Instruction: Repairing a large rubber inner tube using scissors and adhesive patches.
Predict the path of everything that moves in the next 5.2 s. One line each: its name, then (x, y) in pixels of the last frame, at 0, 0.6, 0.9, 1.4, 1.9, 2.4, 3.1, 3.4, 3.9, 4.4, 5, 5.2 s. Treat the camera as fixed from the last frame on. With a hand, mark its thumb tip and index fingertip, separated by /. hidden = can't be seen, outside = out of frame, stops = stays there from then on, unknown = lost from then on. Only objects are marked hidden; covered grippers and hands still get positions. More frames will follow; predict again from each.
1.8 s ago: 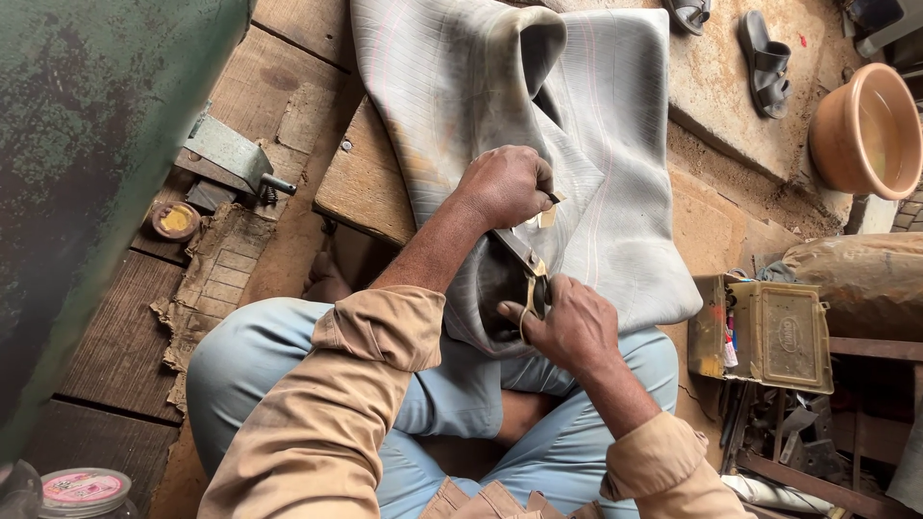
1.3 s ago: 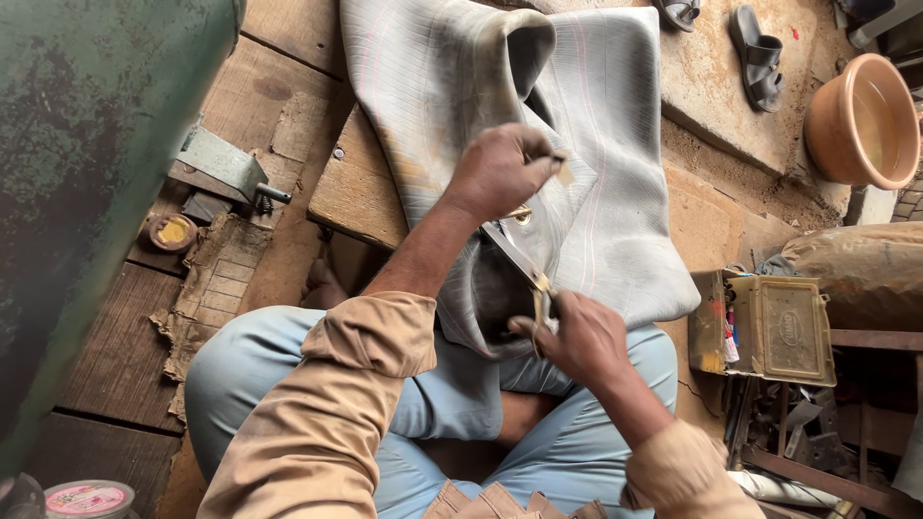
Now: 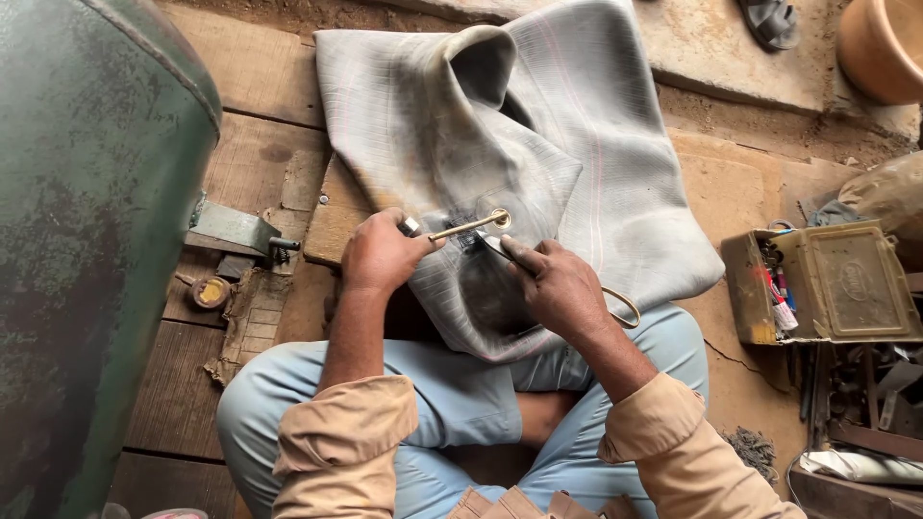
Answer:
brass-handled scissors: (541, 274) (533, 269) (522, 280) (573, 356) stops
black patch strip with pale backing: (410, 225) (407, 224) (388, 217) (424, 209) (436, 218) (497, 204) (495, 237) (479, 227) (489, 198) (483, 217) stops
left hand: (443, 242)/(413, 238) (440, 248)/(403, 233) (414, 226)/(390, 225) (403, 194)/(405, 180) (424, 182)/(434, 180) (435, 193)/(433, 187) (470, 220)/(472, 215) (449, 206)/(450, 209) (454, 262)/(442, 252) (448, 278)/(444, 254) (451, 262)/(445, 247) (446, 253)/(448, 245)
right hand: (510, 269)/(503, 241) (512, 264)/(505, 242) (501, 281)/(493, 253) (513, 280)/(518, 257) (443, 243)/(437, 228) (526, 177)/(514, 160) (495, 213)/(490, 207) (485, 218)/(476, 200) (489, 190)/(488, 190) (480, 203)/(485, 211) (475, 214)/(481, 221) (475, 214)/(482, 221)

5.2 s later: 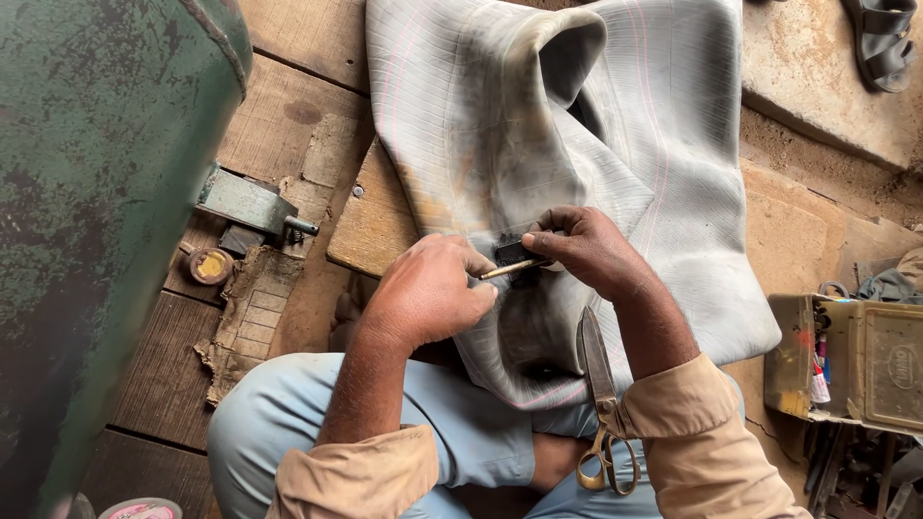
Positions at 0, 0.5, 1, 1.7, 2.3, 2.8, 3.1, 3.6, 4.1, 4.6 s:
black patch strip with pale backing: (525, 247) (523, 247) (522, 248) (552, 252) (559, 243) (550, 245) stops
left hand: (489, 290)/(491, 277) (494, 246)/(482, 232) (498, 253)/(475, 240) (498, 248)/(474, 226) (498, 227)/(476, 227) (504, 232)/(468, 210) (486, 221)/(461, 222) (497, 228)/(459, 209) (491, 232)/(464, 224) (490, 234)/(460, 215)
right hand: (524, 239)/(528, 246) (527, 238)/(531, 244) (518, 238)/(531, 247) (525, 233)/(540, 236) (529, 224)/(545, 210) (517, 230)/(532, 216) (515, 231)/(532, 224) (511, 228)/(531, 229) stops

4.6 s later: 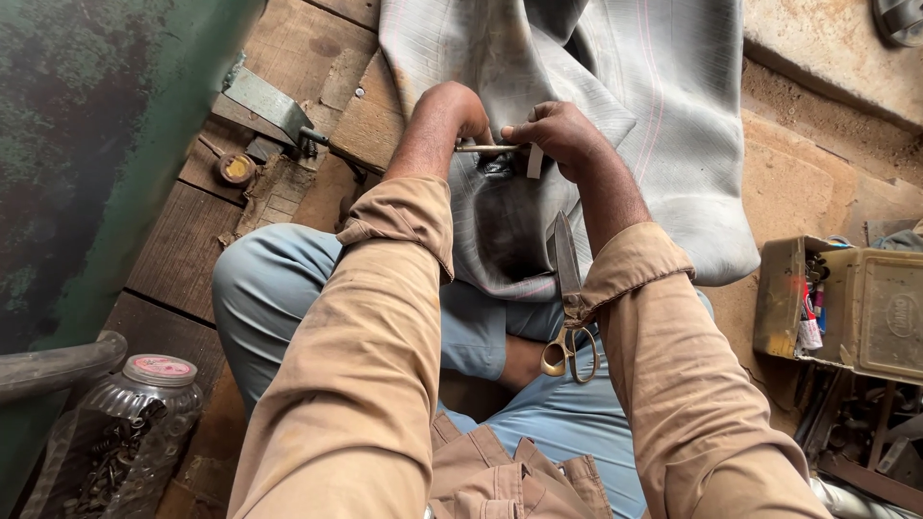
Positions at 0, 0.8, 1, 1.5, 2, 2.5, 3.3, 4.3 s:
brass-handled scissors: (570, 303) (570, 303) (570, 303) (570, 303) (570, 303) (570, 303) (582, 309) (528, 189)
black patch strip with pale backing: (534, 160) (536, 155) (536, 154) (545, 148) (535, 148) (539, 125) (537, 139) (536, 134)
left hand: (488, 148)/(465, 136) (498, 137)/(465, 122) (501, 130)/(464, 120) (500, 124)/(506, 119) (521, 137)/(538, 120) (527, 136)/(535, 130) stops
right hand: (501, 130)/(520, 138) (505, 127)/(523, 134) (507, 127)/(521, 129) (528, 114)/(532, 125) (527, 132)/(535, 139) (580, 322)/(595, 320) (559, 348)/(586, 363) (498, 234)/(554, 237)

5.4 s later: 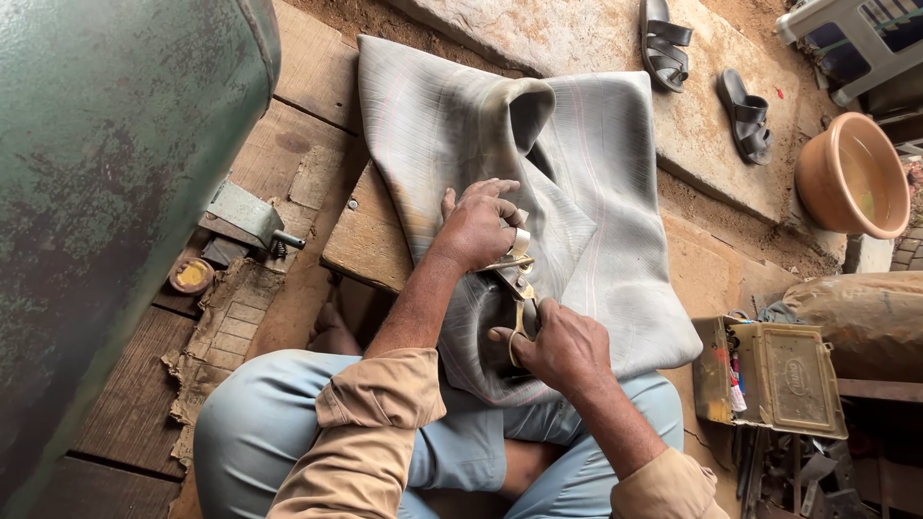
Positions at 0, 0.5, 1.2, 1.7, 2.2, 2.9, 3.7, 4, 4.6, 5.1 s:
brass-handled scissors: (524, 291) (528, 293) (527, 295) (521, 291) (553, 357) (557, 348) (517, 318) (531, 317) (524, 330) (534, 336)
black patch strip with pale backing: (519, 242) (518, 236) (520, 241) (517, 241) (465, 203) (444, 221) (454, 237) (459, 239) (445, 214) (430, 188)
left hand: (516, 239)/(518, 238) (511, 233)/(515, 234) (514, 236)/(518, 237) (510, 237)/(517, 235) (457, 187)/(471, 183) (459, 225)/(449, 212) (461, 246)/(460, 228) (462, 256)/(465, 236) (465, 229)/(450, 226) (461, 186)/(437, 186)
right hand: (494, 336)/(547, 330) (499, 334)/(549, 331) (499, 341)/(549, 336) (491, 332)/(538, 329) (555, 409)/(570, 386) (533, 353)/(539, 311) (504, 324)/(508, 289) (519, 316)/(520, 284) (508, 339)/(506, 300) (523, 344)/(520, 306)

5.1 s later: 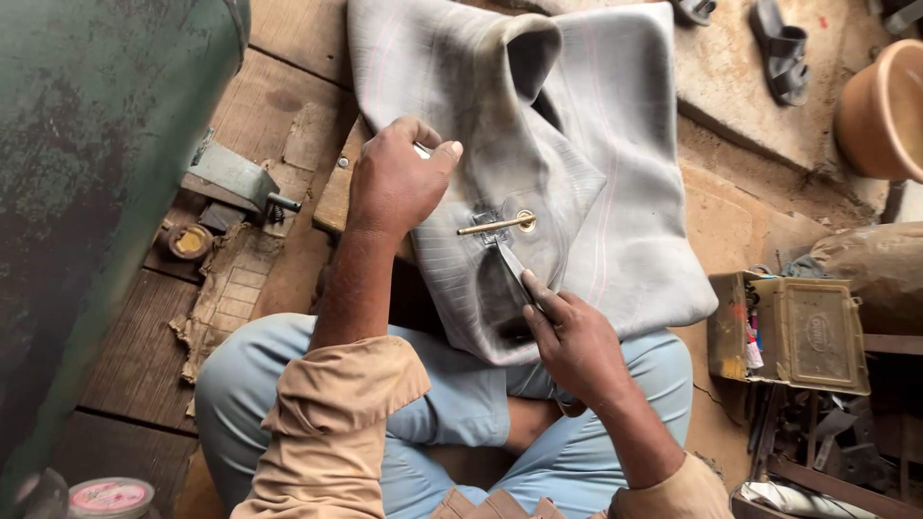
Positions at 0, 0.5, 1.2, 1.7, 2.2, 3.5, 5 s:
brass-handled scissors: (537, 303) (554, 349) (547, 370) stops
black patch strip with pale backing: (423, 150) (461, 154) (510, 201) (539, 182) (540, 195) (542, 257) (554, 246)
left hand: (455, 147)/(432, 148) (460, 140)/(464, 112) (518, 172)/(521, 154) (541, 197)/(511, 163) (538, 188)/(534, 192) (547, 212)/(541, 219) (461, 206)/(453, 198)
right hand: (526, 311)/(524, 273) (547, 348)/(566, 321) (515, 215)/(518, 196) (572, 186)/(570, 177) (557, 196)/(550, 185) (567, 219)/(545, 207) (498, 204)/(497, 199)

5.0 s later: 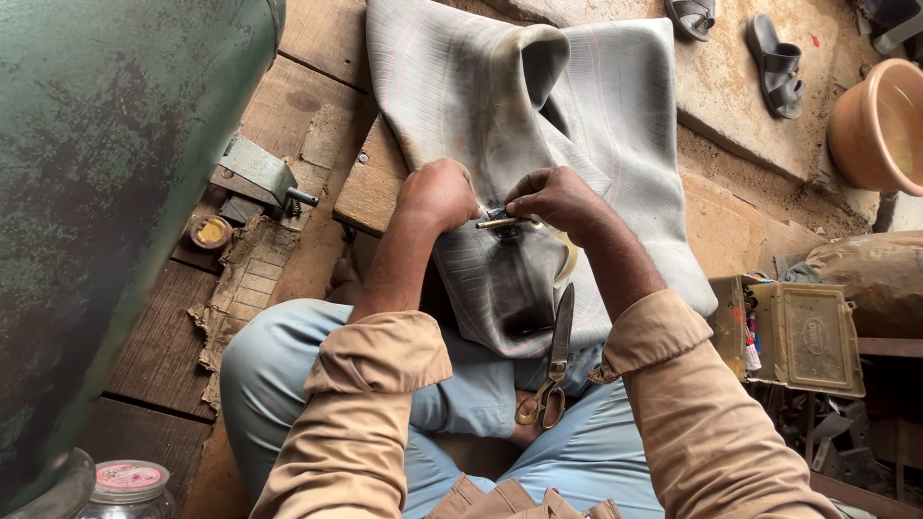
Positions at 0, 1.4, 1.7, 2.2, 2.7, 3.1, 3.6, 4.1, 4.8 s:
black patch strip with pale backing: (562, 251) (563, 244) (561, 241) (562, 241) (564, 243) (569, 247) (566, 249) (565, 248) (555, 215)
left hand: (475, 209)/(466, 201) (479, 212)/(467, 202) (477, 215)/(466, 205) (476, 213)/(471, 206) (479, 213)/(471, 204) (504, 230)/(481, 221) (494, 222)/(480, 224) (499, 218)/(478, 208) (514, 216)/(534, 185)
right hand: (509, 210)/(508, 205) (520, 215)/(510, 212) (520, 216)/(513, 212) (528, 216)/(524, 209) (523, 219)/(523, 213) (526, 221)/(524, 214) (529, 217)/(528, 216) (530, 215)/(523, 213) (589, 231)/(597, 229)

